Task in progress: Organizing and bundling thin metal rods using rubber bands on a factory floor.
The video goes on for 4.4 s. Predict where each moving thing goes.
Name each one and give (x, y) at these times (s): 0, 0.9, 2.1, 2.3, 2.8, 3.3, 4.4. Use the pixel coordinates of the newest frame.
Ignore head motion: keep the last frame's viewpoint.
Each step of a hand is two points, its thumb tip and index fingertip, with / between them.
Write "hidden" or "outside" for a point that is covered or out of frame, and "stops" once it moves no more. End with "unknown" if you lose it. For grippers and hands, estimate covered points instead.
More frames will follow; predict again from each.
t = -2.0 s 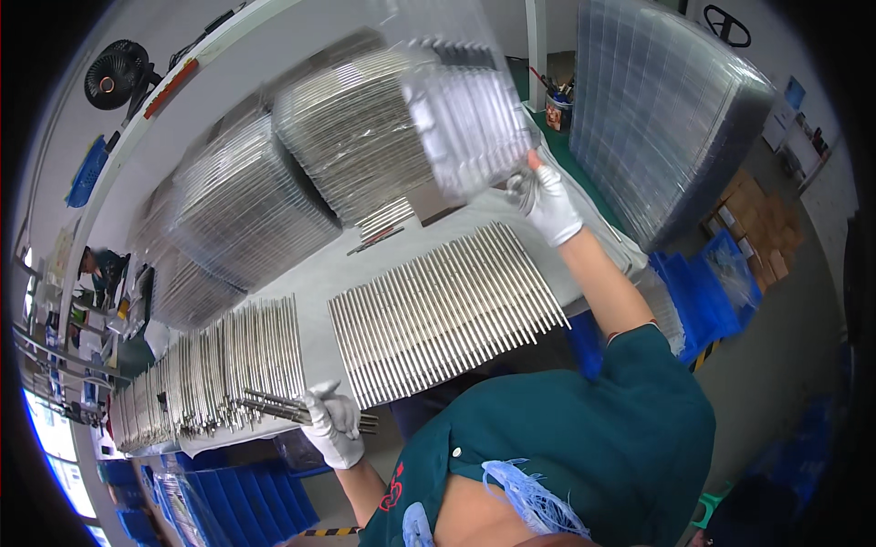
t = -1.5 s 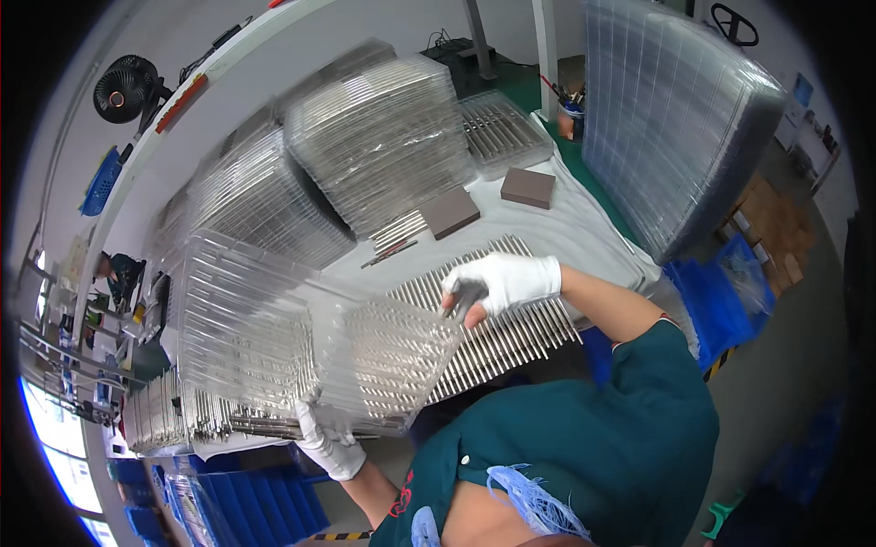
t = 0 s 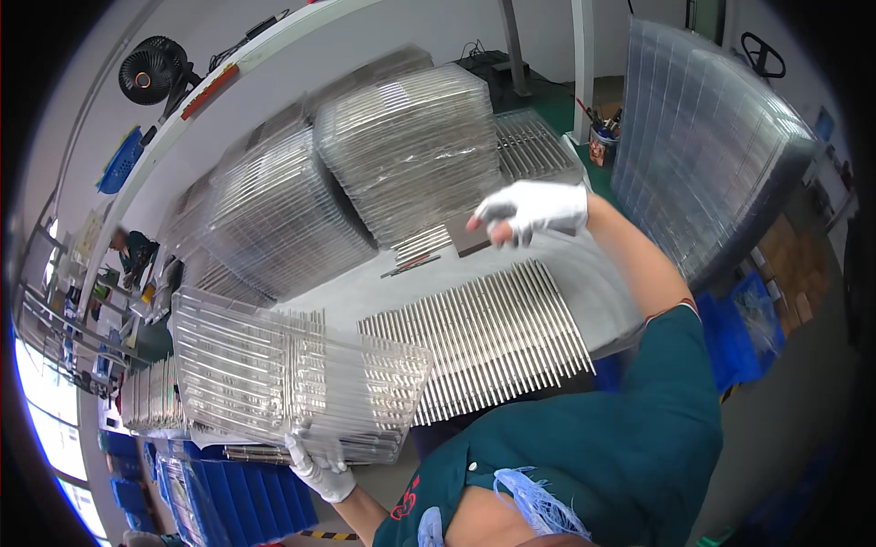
clear plastic tray: (298, 372) (583, 100) (530, 144) stops
three thin metal rods: (290, 454) (310, 435) (307, 456) (305, 454) (382, 352) (422, 337) (493, 149)
left hand: (284, 435)/(303, 417) (293, 415)/(319, 385) (285, 441)/(305, 415) (282, 438)/(307, 414) (388, 334)/(433, 342) (404, 347)/(439, 323) (279, 441)/(283, 424)
right hand: (501, 240)/(482, 228) (592, 186)/(586, 180) (554, 161)/(558, 179) (527, 158)/(530, 183) (435, 415)/(421, 417) (475, 374)/(463, 378) (503, 146)/(502, 151)

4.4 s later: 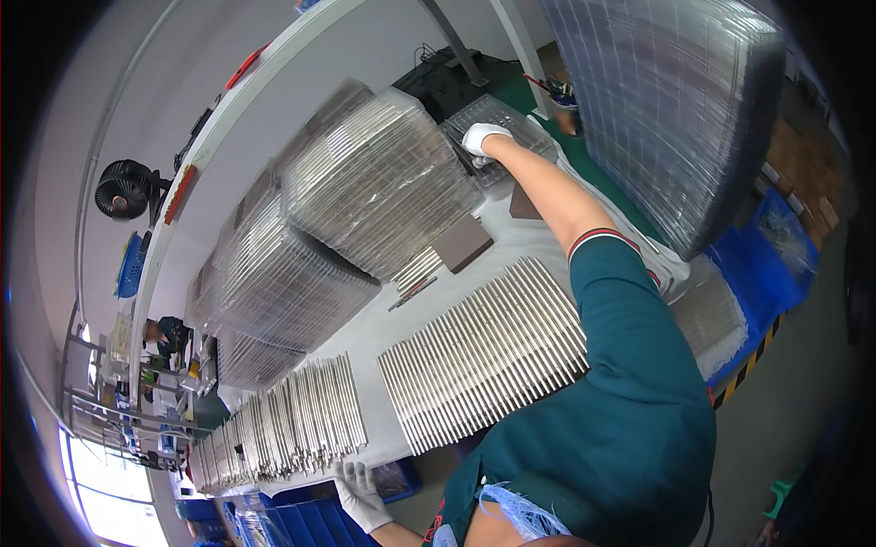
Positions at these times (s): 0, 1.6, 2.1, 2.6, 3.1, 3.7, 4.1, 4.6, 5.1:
large bundle of metal rods: (438, 376) (438, 376) (446, 378) (449, 398) (446, 399) (390, 351) (365, 356) (395, 383) (409, 383)
left hand: (332, 479)/(334, 463) (398, 377)/(392, 361) (416, 335)/(409, 325) (410, 385)/(400, 366) (429, 422)/(429, 400) (390, 330)/(375, 320) (349, 333)/(340, 319) (401, 389)/(375, 358) (413, 378)/(380, 378)
right hand: (471, 147)/(473, 151) (441, 341)/(429, 319) (418, 337)/(418, 320) (441, 339)/(430, 320) (509, 408)/(477, 378) (385, 340)/(391, 325) (372, 370)/(368, 354) (423, 415)/(396, 390) (444, 418)/(406, 391)

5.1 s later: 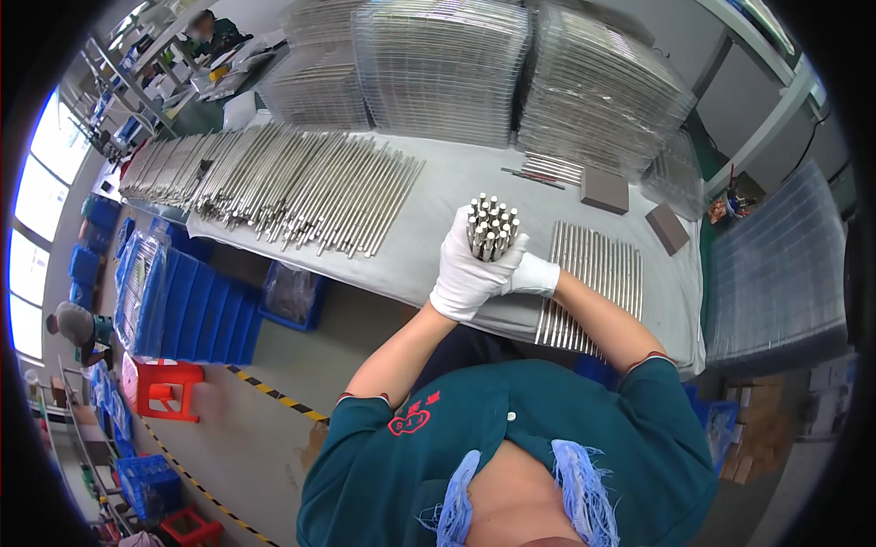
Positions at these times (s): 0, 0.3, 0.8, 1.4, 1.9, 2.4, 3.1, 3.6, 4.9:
large bundle of metal rods: (490, 241) (490, 244) (508, 308) (498, 225) (496, 225) (500, 222) (535, 306) (510, 217) (477, 220)
left hand: (521, 242)/(492, 213) (522, 249)/(494, 216) (530, 313)/(538, 282) (530, 238)/(503, 168) (526, 233)/(514, 205) (528, 236)/(519, 202) (531, 306)/(555, 279) (531, 225)/(508, 182) (485, 192)/(488, 192)
right hand: (481, 297)/(463, 244) (555, 256)/(544, 243) (498, 255)/(473, 275) (475, 240)/(477, 194) (473, 280)/(463, 238) (582, 220)/(547, 248) (557, 314)/(529, 319) (479, 257)/(480, 210) (528, 184)/(530, 185)

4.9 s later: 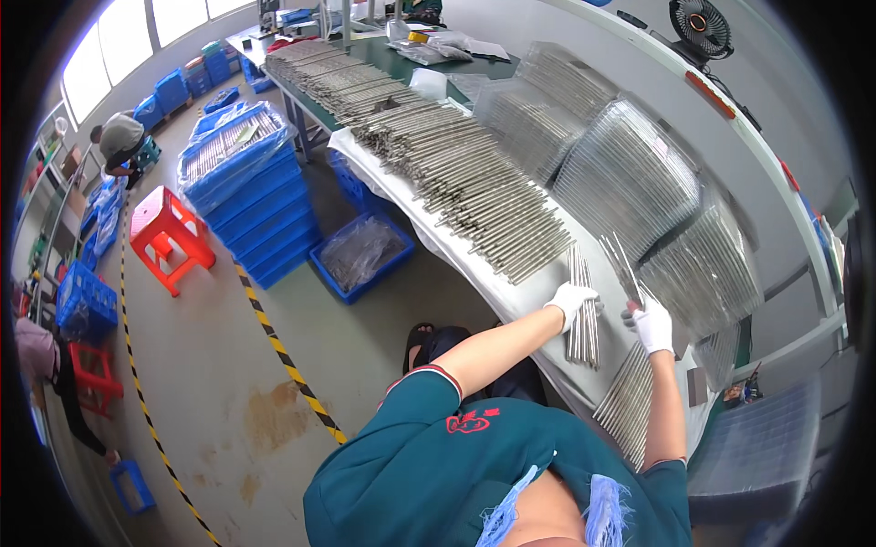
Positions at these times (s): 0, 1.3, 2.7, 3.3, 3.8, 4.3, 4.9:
large bundle of metal rods: (582, 308) (569, 307) (568, 312) (562, 309) (563, 319) (551, 309) (548, 305)
small bunch of metal rods: (626, 273) (535, 97) (597, 285) (533, 95) (532, 95) hidden hidden
left hand: (596, 291)/(595, 292) (582, 315)/(585, 309) (583, 297)/(587, 299) (578, 312)/(579, 312) (571, 325)/(574, 327) (566, 295)/(566, 300) (563, 281)/(560, 282)
right hand: (630, 302)/(629, 304) (543, 108)/(550, 105) (613, 303)/(615, 310) (547, 96)/(547, 97) (542, 93)/(544, 89) (692, 216)/(702, 189) unknown

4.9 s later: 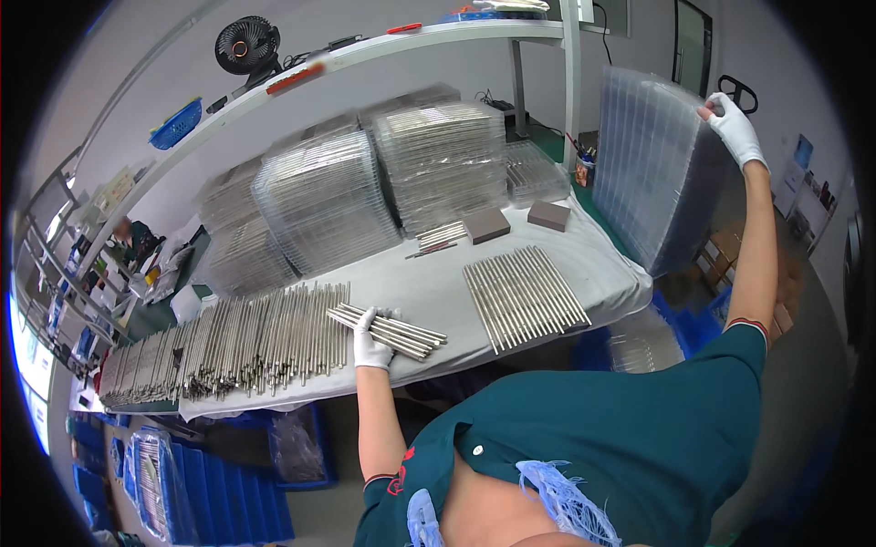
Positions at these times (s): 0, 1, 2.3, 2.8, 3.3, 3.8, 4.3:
large bundle of metal rods: (387, 331) (380, 329) (389, 373) (379, 370) (375, 373) (371, 373) (382, 372)
clear plastic tray: hidden (823, 275) (403, 298) stops
clear plastic tray: hidden hidden hidden hidden (788, 273) (636, 353) (645, 320)
left hand: (374, 308)/(374, 311) (362, 306)/(365, 310) (359, 358)/(369, 360) (352, 354)/(362, 353) (353, 352)/(358, 353) (343, 353)/(351, 352) (358, 354)/(370, 353)
right hand: (700, 107)/(710, 112) (842, 313)/(836, 314) (674, 91)/(681, 83) unknown

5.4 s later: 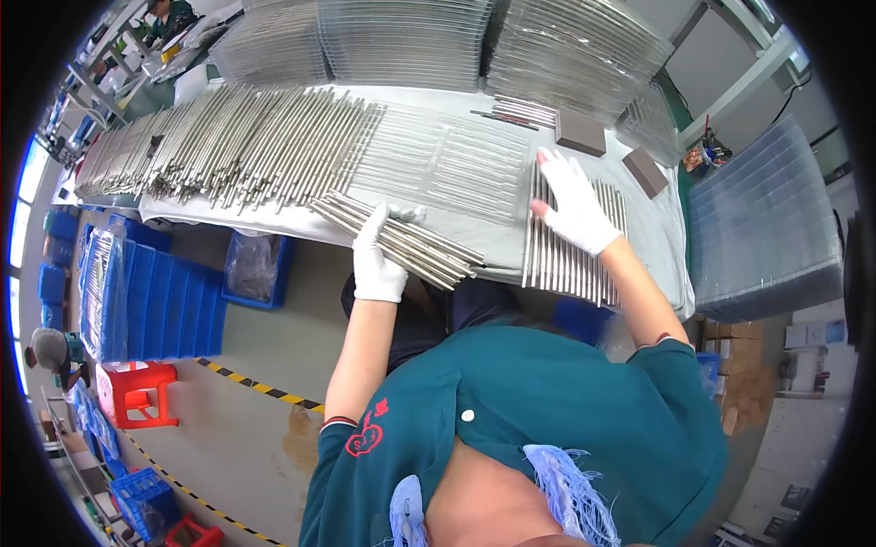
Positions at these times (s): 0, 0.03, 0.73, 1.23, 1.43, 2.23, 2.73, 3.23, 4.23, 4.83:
large bundle of metal rods: (397, 241) (398, 240) (403, 235) (404, 233) (401, 233) (407, 227) (416, 229) stops
clear plastic tray: (441, 164) (441, 164) (441, 164) (432, 161) (435, 168) (419, 180) stops
row of metal rods: (572, 235) (572, 235) (604, 233) (602, 242) stops
handful of metal rods: hidden hidden hidden hidden hidden hidden hidden (440, 152) (455, 155) (459, 145)
left hand: (383, 206)/(388, 209) (382, 207)/(387, 210) (382, 200)/(389, 208) (386, 203)/(397, 204) (387, 204)/(395, 206) (388, 198)/(400, 201) (395, 194)/(414, 186) stops
right hand: (524, 210)/(525, 167) (540, 218)/(541, 177) (541, 285)/(527, 233) (478, 218)/(461, 180) (511, 226)/(491, 196) (494, 230)/(494, 192) (464, 223)/(486, 211) (496, 175)/(501, 150) (508, 179)/(510, 156) (502, 163)/(507, 140)

